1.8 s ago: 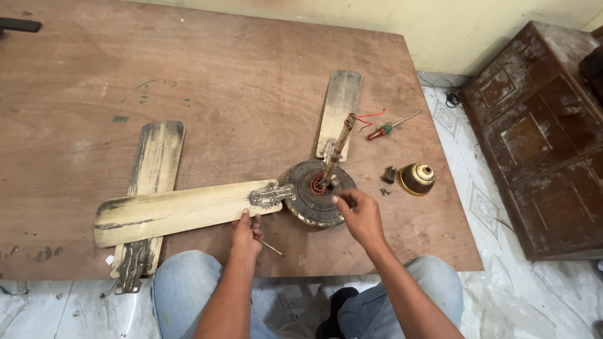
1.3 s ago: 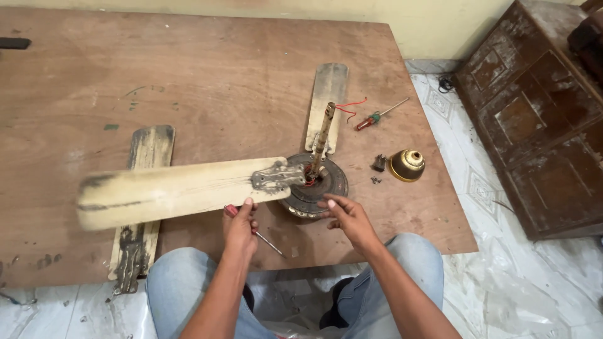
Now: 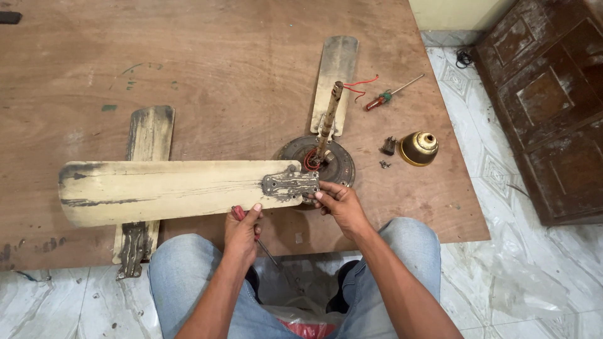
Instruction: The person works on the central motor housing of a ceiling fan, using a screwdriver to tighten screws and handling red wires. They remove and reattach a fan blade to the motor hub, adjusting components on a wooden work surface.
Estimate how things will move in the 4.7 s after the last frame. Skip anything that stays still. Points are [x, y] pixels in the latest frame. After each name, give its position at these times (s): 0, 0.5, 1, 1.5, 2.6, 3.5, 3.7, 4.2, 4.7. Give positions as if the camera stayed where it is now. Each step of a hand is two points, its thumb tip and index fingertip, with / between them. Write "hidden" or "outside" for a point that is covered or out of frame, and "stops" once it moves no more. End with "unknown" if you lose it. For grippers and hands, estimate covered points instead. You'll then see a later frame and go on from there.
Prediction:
cream fan blade with metal bracket: [184, 189] [187, 193] [201, 178] [213, 172] [160, 166] [161, 187] [148, 174] stops
red-handled screwdriver: [255, 237] [257, 233] [254, 230] [255, 230] [182, 244] [307, 220] [282, 208] [261, 217] [264, 217]
left hand: [260, 205]/[252, 207] [236, 201]/[239, 186] [252, 201]/[238, 209] [256, 194]/[240, 207] [130, 212]/[158, 198] [128, 255]/[99, 255] [221, 215]/[205, 197] [257, 189]/[259, 193] [260, 190]/[262, 189]
right hand: [318, 194]/[313, 183] [315, 198]/[311, 194] [324, 190]/[315, 191] [311, 202]/[304, 198] [200, 260]/[209, 262] [321, 234]/[315, 242] [300, 227]/[294, 233] [323, 197]/[322, 203] [340, 189]/[336, 195]

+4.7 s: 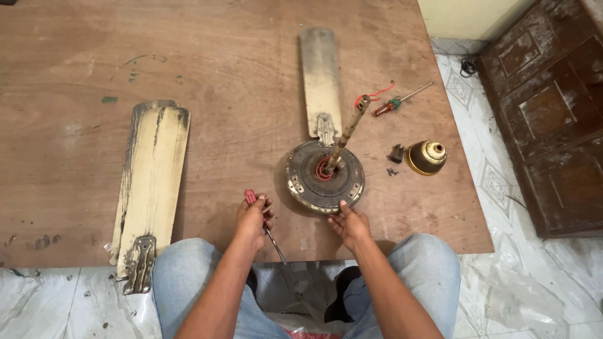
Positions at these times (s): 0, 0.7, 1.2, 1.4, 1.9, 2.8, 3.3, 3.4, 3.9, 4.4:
red-handled screwdriver: [265, 226] [263, 230] [261, 227] [260, 230] [260, 227] [263, 216] [263, 214] [263, 212] [267, 161] [276, 158]
left hand: [262, 198]/[264, 196] [261, 202]/[260, 196] [259, 202]/[260, 200] [257, 202]/[255, 201] [257, 196]/[258, 203] [253, 196]/[258, 191] [258, 193]/[260, 189] [258, 193]/[261, 188] [274, 166]/[270, 156] [282, 160]/[279, 142]
right hand: [343, 199]/[339, 205] [357, 187]/[353, 194] [349, 194]/[358, 192] [355, 187]/[358, 191] [353, 186]/[354, 192] [342, 119]/[355, 112] [338, 115]/[358, 118] [335, 115]/[355, 115] [292, 98]/[316, 94] [306, 88]/[325, 97]

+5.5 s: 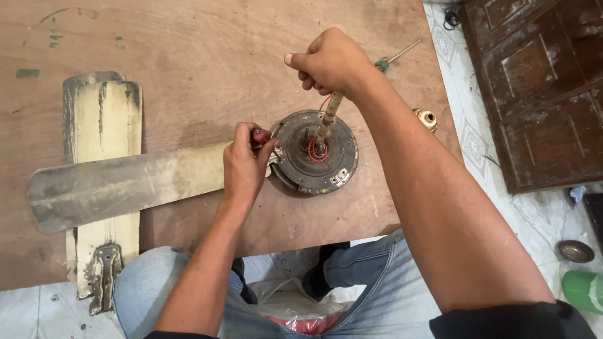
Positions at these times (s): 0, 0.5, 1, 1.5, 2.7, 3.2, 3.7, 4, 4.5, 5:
red-handled screwdriver: [261, 137] [261, 138] [266, 139] [283, 135] [279, 134] [283, 135] [287, 134] [283, 133] [285, 129] [289, 131]
left hand: [275, 139]/[257, 132] [276, 138]/[264, 130] [281, 140]/[268, 132] [286, 144]/[288, 119] [276, 134]/[283, 108] [284, 138]/[282, 120] [284, 139]/[288, 120] [278, 135]/[284, 116] [283, 133]/[283, 114] [289, 137]/[285, 118]
right hand: [290, 59]/[307, 78] [292, 53]/[311, 70] [292, 55]/[318, 69] [290, 48]/[311, 68] [293, 53]/[319, 60] [295, 53]/[319, 48] [296, 47]/[313, 51] [295, 53]/[321, 54] [301, 50]/[328, 60] [303, 50]/[330, 61]

